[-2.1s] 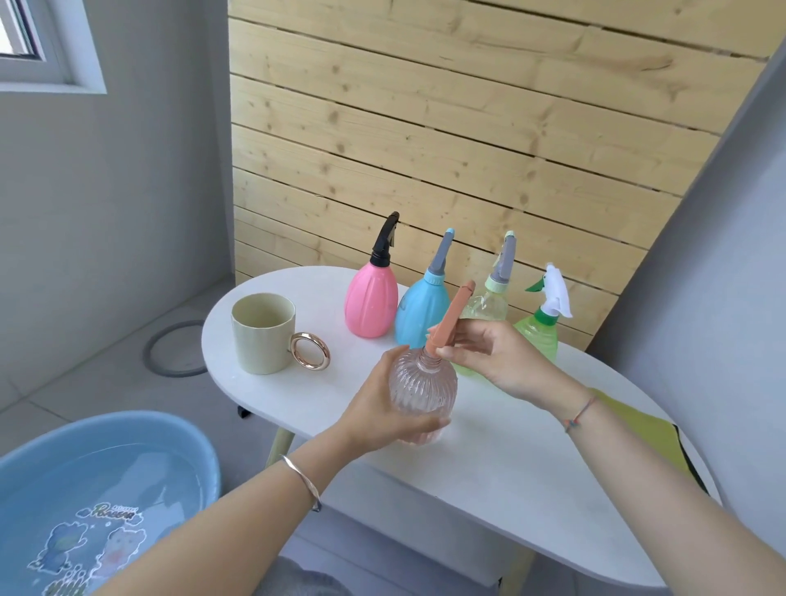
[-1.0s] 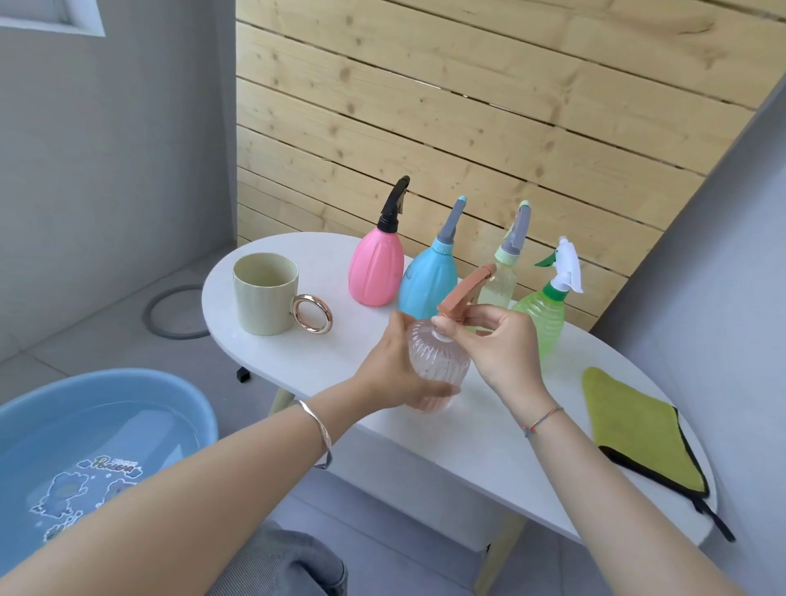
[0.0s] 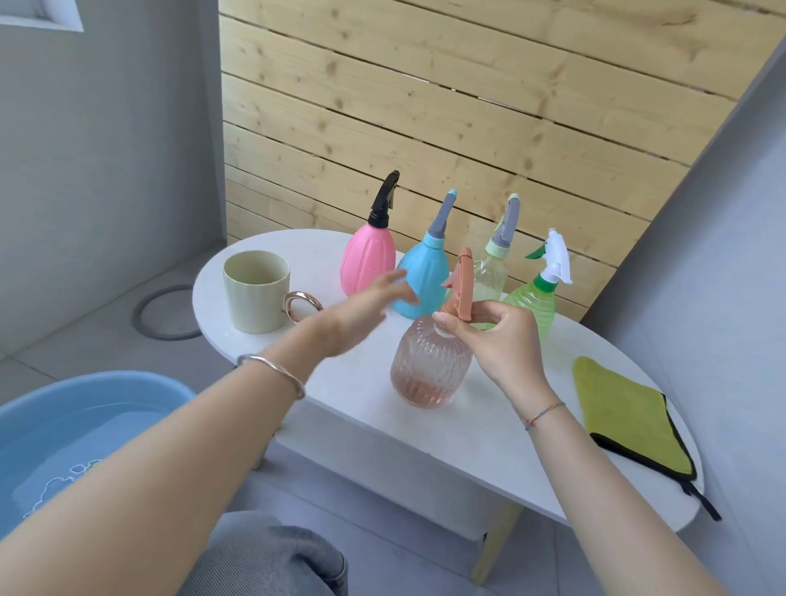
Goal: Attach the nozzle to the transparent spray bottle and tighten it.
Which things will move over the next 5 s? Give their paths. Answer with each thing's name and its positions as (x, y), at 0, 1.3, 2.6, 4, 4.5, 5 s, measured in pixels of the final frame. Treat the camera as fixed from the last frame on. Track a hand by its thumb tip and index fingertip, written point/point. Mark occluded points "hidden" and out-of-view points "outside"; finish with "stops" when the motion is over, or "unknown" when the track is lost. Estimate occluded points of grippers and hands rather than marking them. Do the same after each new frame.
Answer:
transparent ribbed spray bottle: (431, 361) (432, 362) (431, 361) (436, 358) (427, 331) (298, 193)
orange spray nozzle: (461, 285) (461, 284) (462, 286) (464, 287) (455, 247) (328, 112)
left hand: (432, 303)/(417, 273) (479, 274)/(465, 294) (480, 277)/(471, 294) (444, 387)/(436, 322) (435, 359)/(423, 291) (242, 127)/(289, 176)
right hand: (434, 313)/(447, 312) (438, 318)/(434, 302) (435, 317)/(452, 311) (436, 321)/(443, 303) (419, 279)/(430, 267) (290, 139)/(302, 135)

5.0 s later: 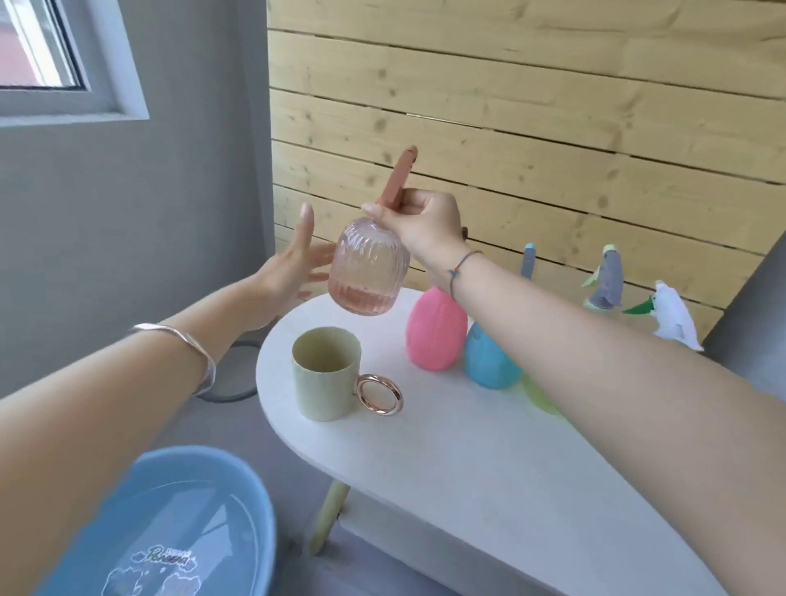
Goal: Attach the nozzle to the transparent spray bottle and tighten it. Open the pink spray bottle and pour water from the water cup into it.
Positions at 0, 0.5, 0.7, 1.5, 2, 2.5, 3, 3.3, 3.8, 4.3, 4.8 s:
transparent ribbed spray bottle: (368, 267) (373, 315) stops
orange spray nozzle: (398, 179) (378, 249) stops
pink spray bottle: (436, 331) (436, 331) (436, 331) (433, 330) (480, 334) (539, 406) (526, 416) (530, 409) (501, 470) (423, 474) (382, 480)
black spray nozzle: (454, 259) (454, 259) (454, 259) (453, 259) (519, 226) (585, 276) (579, 284) (586, 288) (674, 227) (501, 427) (490, 432)
left hand: (312, 206)/(354, 246) (334, 259)/(358, 302) (342, 259)/(362, 300) (390, 294)/(373, 267) (498, 370)/(430, 271) (534, 404)/(536, 390) (521, 364)/(513, 367) (510, 356)/(520, 357) (525, 429)/(526, 437) (442, 440)/(445, 434) (393, 460)/(397, 430)
right hand: (360, 212)/(373, 206) (355, 272)/(362, 268) (358, 271)/(367, 268) (424, 291)/(450, 281) (475, 250)/(494, 247) (594, 294)/(550, 294) (569, 310)/(534, 299) (572, 306)/(545, 302) (666, 237)/(652, 243) (499, 431)/(499, 422) (480, 441)/(501, 429)

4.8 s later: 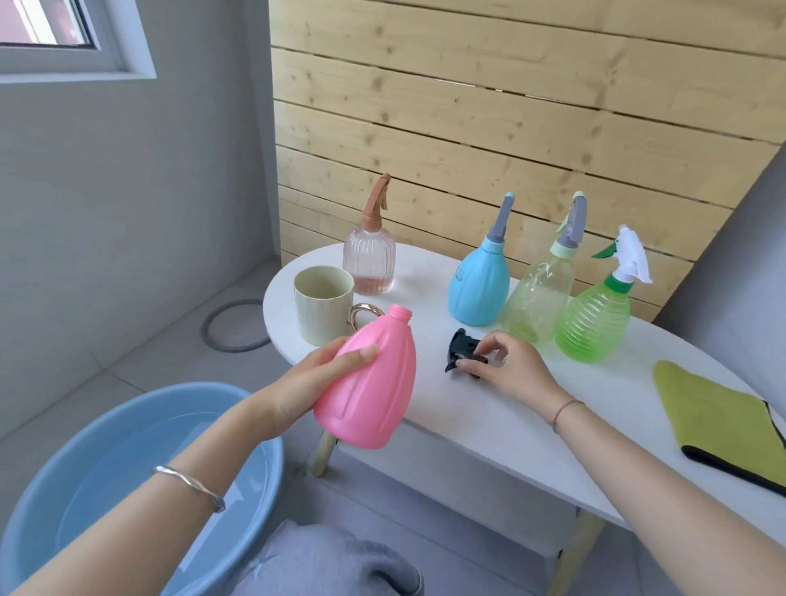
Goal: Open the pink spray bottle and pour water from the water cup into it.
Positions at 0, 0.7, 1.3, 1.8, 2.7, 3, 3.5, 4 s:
pink spray bottle: (368, 381) (211, 415) (52, 518) (78, 516) (102, 514) (123, 504) (130, 497) (137, 500)
cream mug with ring handle: (323, 304) (294, 306) (151, 460) (174, 489) (155, 448) (158, 435) (153, 433) (156, 426)
left hand: (373, 352)/(382, 344) (218, 414)/(223, 373) (77, 511)/(52, 487) (105, 506)/(73, 488) (130, 511)/(94, 486) (152, 505)/(118, 475) (160, 501)/(125, 469) (165, 504)/(131, 474)
right hand: (457, 363)/(476, 355) (348, 296)/(343, 318) (171, 424)/(187, 432) (195, 468)/(208, 474) (189, 416)/(211, 430) (200, 403)/(221, 404) (193, 398)/(211, 403) (186, 392)/(221, 391)

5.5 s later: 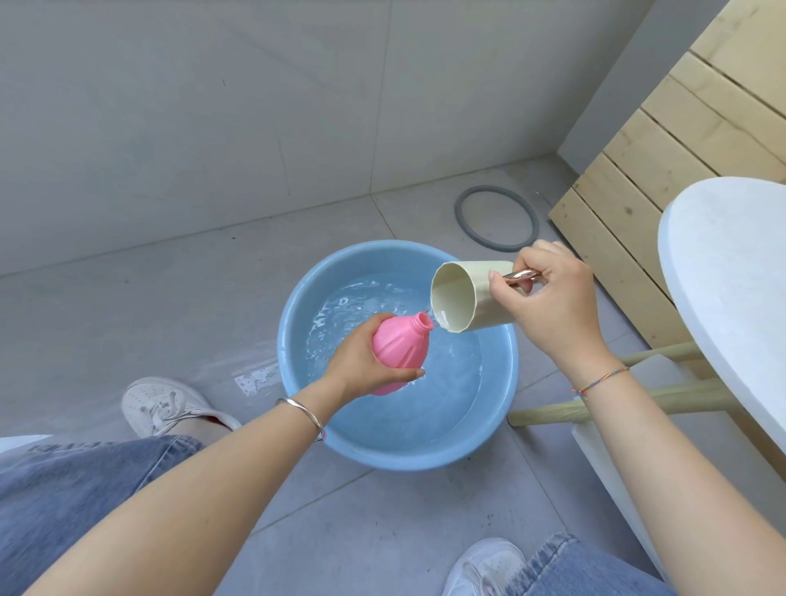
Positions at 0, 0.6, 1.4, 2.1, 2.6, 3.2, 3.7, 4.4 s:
pink spray bottle: (400, 350) (401, 350) (376, 350) (366, 348) (361, 342) (378, 342) stops
cream mug with ring handle: (472, 295) (465, 285) (451, 334) (431, 379) (430, 367) (457, 298) (454, 297) (456, 290)
left hand: (424, 373)/(398, 321) (427, 374)/(399, 320) (404, 370)/(376, 319) (394, 367)/(366, 319) (388, 360)/(361, 314) (406, 364)/(376, 309) (411, 368)/(382, 313) (413, 370)/(381, 317)
right hand: (495, 274)/(529, 291) (480, 272)/(509, 285) (475, 319)/(494, 342) (440, 368)/(459, 376) (455, 354)/(473, 367) (501, 277)/(530, 301) (486, 271)/(527, 295) (487, 263)/(519, 288)

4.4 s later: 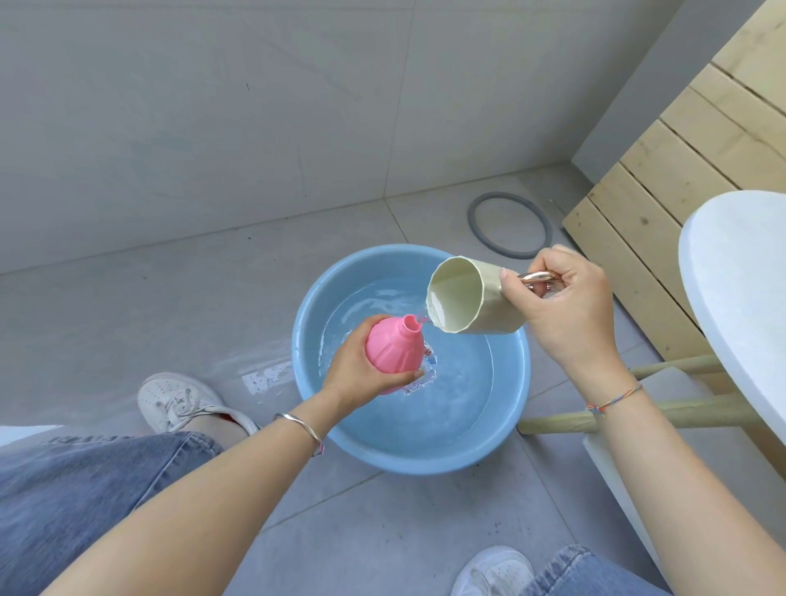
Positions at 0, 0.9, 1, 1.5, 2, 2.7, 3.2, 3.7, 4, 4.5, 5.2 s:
pink spray bottle: (395, 349) (400, 354) (400, 355) (401, 354) (402, 353) (382, 358) (373, 356) (379, 350) (392, 345) stops
cream mug with ring handle: (474, 296) (477, 289) (475, 288) (464, 286) (455, 291) (448, 392) (441, 392) (460, 318) (470, 301) (465, 297) (468, 293)
left hand: (427, 375)/(396, 320) (428, 379)/(398, 327) (428, 381)/(399, 327) (430, 380)/(400, 325) (431, 379)/(401, 326) (407, 378)/(381, 330) (399, 376)/(372, 330) (406, 372)/(380, 322) (420, 370)/(390, 316) (426, 373)/(393, 320) (424, 376)/(389, 324)
right hand: (506, 271)/(538, 296) (498, 269)/(532, 290) (494, 270)/(527, 290) (476, 278)/(506, 293) (468, 289)/(492, 308) (455, 377)/(472, 385) (456, 375)/(475, 388) (502, 305)/(528, 325) (513, 279)/(541, 304) (496, 276)/(530, 302) (495, 270)/(524, 293)

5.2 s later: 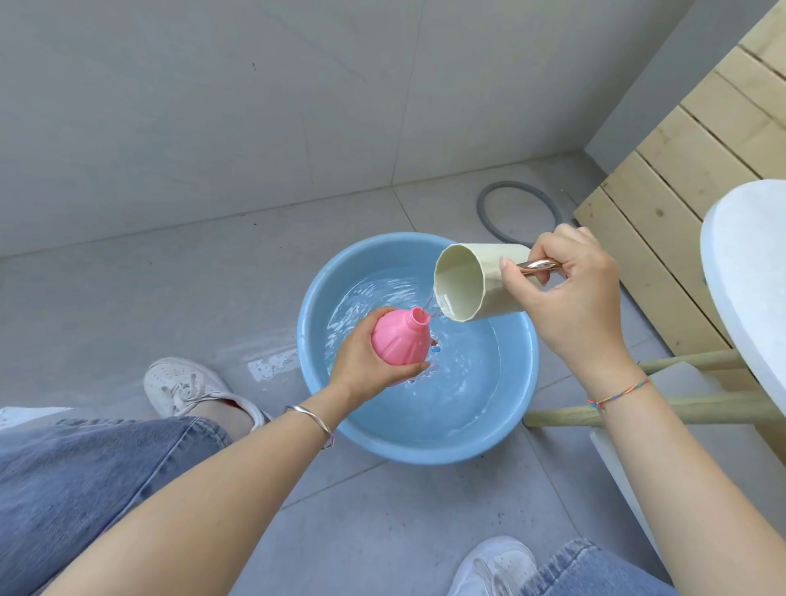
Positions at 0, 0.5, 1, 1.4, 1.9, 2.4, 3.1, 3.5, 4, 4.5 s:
pink spray bottle: (402, 339) (402, 341) (403, 342) (404, 341) (390, 347) (385, 349) (390, 344) (399, 343) stops
cream mug with ring handle: (479, 281) (475, 278) (462, 276) (451, 275) (461, 355) (450, 377) (469, 297) (476, 292) stops
left hand: (430, 366)/(396, 312) (429, 367)/(398, 315) (433, 368)/(401, 315) (435, 367)/(403, 315) (416, 370)/(388, 321) (409, 373)/(382, 325) (417, 368)/(388, 318) (430, 368)/(395, 313) stops
right hand: (508, 258)/(537, 282) (496, 261)/(529, 281) (474, 270)/(502, 289) (462, 281)/(484, 303) (474, 338)/(497, 356) (455, 370)/(470, 379) (515, 284)/(540, 308) (512, 271)/(546, 298) (499, 273)/(528, 296) (496, 271)/(526, 294)

